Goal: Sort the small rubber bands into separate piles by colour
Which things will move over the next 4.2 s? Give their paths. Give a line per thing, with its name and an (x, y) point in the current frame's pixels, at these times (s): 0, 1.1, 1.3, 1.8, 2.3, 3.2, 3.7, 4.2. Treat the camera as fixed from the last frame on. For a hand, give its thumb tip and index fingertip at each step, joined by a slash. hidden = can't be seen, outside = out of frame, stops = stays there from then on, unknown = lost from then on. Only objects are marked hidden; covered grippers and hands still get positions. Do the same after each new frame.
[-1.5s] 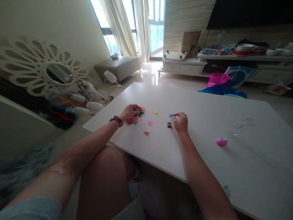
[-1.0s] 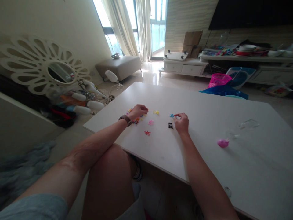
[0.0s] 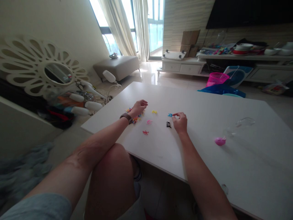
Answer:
blue rubber band: hidden hidden (139, 113) (153, 117) (160, 119) (172, 116) hidden hidden
left hand: (146, 108)/(148, 104) (139, 115)/(139, 115) (139, 113)/(139, 113) (152, 117)/(154, 118) (157, 118)/(159, 119) (143, 108)/(145, 106) (139, 112)/(139, 111) (140, 115)/(140, 115)
right hand: (174, 116)/(172, 116) (174, 117)/(172, 116) (173, 116)/(172, 116) (166, 118)/(164, 118) (160, 123)/(158, 121) (173, 117)/(173, 118) stops

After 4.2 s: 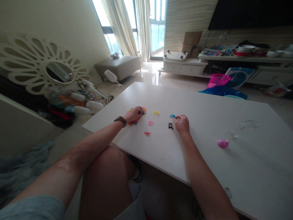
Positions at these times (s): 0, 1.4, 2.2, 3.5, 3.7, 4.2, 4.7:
black rubber band: hidden (162, 120) (173, 121) hidden hidden hidden hidden
left hand: (141, 115)/(141, 116) (165, 119)/(164, 118) (159, 108)/(157, 110) (135, 116)/(134, 115) (134, 114)/(132, 114) (134, 116)/(132, 115) (133, 110)/(132, 112)
right hand: (175, 119)/(174, 119) (163, 120)/(163, 121) (173, 119)/(173, 120) (171, 123)/(169, 122) stops

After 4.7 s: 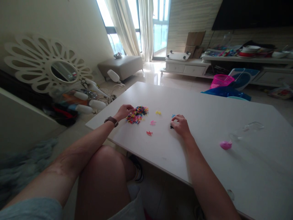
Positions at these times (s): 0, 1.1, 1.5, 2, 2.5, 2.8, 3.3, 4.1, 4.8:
black rubber band: hidden (153, 112) (161, 123) (160, 124) (171, 123) (170, 125) hidden hidden hidden
red rubber band: hidden hidden hidden (158, 114) (157, 115) (159, 117) (162, 119) (166, 119) (165, 121)
left hand: (136, 110)/(134, 111) (152, 113)/(152, 111) (165, 118)/(165, 116) (159, 114)/(158, 113) (158, 115)/(157, 114) (160, 117)/(158, 115) (165, 119)/(162, 118) (160, 125)/(162, 120) (156, 126)/(157, 123)
right hand: (172, 121)/(171, 123) (169, 122)/(167, 122) (167, 121)/(165, 120) (159, 129)/(160, 129) (172, 119)/(171, 125) (172, 119)/(172, 125) (165, 122)/(165, 121) (168, 120)/(166, 121) (166, 122)/(166, 123)

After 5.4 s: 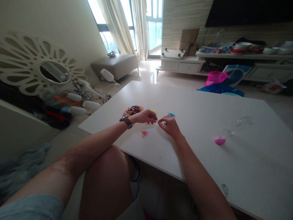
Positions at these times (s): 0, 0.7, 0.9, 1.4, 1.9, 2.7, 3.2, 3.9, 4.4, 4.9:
red rubber band: (157, 122) (145, 131) (146, 132) hidden hidden hidden hidden hidden hidden hidden
blue rubber band: hidden hidden hidden hidden hidden hidden (140, 114) (156, 120) (165, 115) (170, 115)
left hand: (157, 123)/(157, 122) (143, 133)/(146, 130) (143, 136)/(148, 131) (147, 122)/(147, 122) (138, 116)/(138, 116) (137, 115)/(138, 114) (140, 115)/(140, 114) (156, 122)/(157, 120) (157, 120)/(159, 118) (153, 120)/(155, 117)
right hand: (158, 123)/(158, 124) (158, 123)/(159, 124) (158, 123)/(159, 124) (159, 122)/(159, 124) (158, 122)/(159, 123) (158, 123)/(159, 124) (159, 123)/(158, 124) (157, 122)/(155, 121) (167, 117)/(166, 117) (171, 118)/(170, 115)

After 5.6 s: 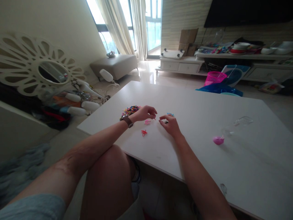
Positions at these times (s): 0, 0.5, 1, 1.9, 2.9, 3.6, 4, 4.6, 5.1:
red rubber band: (155, 119) (157, 121) (160, 119) (160, 121) (145, 132) hidden hidden hidden hidden
left hand: (155, 119)/(157, 115) (159, 121)/(159, 118) (155, 120)/(156, 116) (147, 125)/(151, 121) (145, 115)/(146, 115) (135, 113)/(136, 112) (134, 116)/(137, 114) (136, 116)/(138, 115) (138, 112)/(138, 112)
right hand: (160, 120)/(159, 120) (158, 122)/(157, 120) (161, 121)/(159, 120) (161, 121)/(160, 121) (148, 134)/(146, 134) (150, 129)/(149, 130) stops

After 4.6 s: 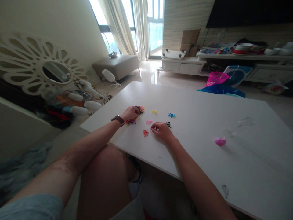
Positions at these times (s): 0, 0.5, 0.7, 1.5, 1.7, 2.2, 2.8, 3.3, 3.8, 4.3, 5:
blue rubber band: hidden hidden hidden hidden (143, 113) (153, 116) (158, 119) (172, 116) hidden hidden hidden
left hand: (137, 116)/(139, 115) (139, 112)/(140, 112) (140, 111)/(140, 110) (141, 111)/(141, 110) (143, 113)/(143, 113) (154, 118)/(153, 118) (154, 117)/(152, 117) (150, 114)/(149, 113) (151, 111)/(151, 111) (150, 110)/(151, 109) (136, 114)/(138, 114)
right hand: (152, 129)/(152, 131) (152, 128)/(152, 130) (152, 129)/(152, 131) (152, 128)/(152, 130) (153, 126)/(152, 127) (154, 124)/(150, 119) (160, 119)/(157, 118) (172, 117)/(172, 114) (173, 117)/(172, 115) stops

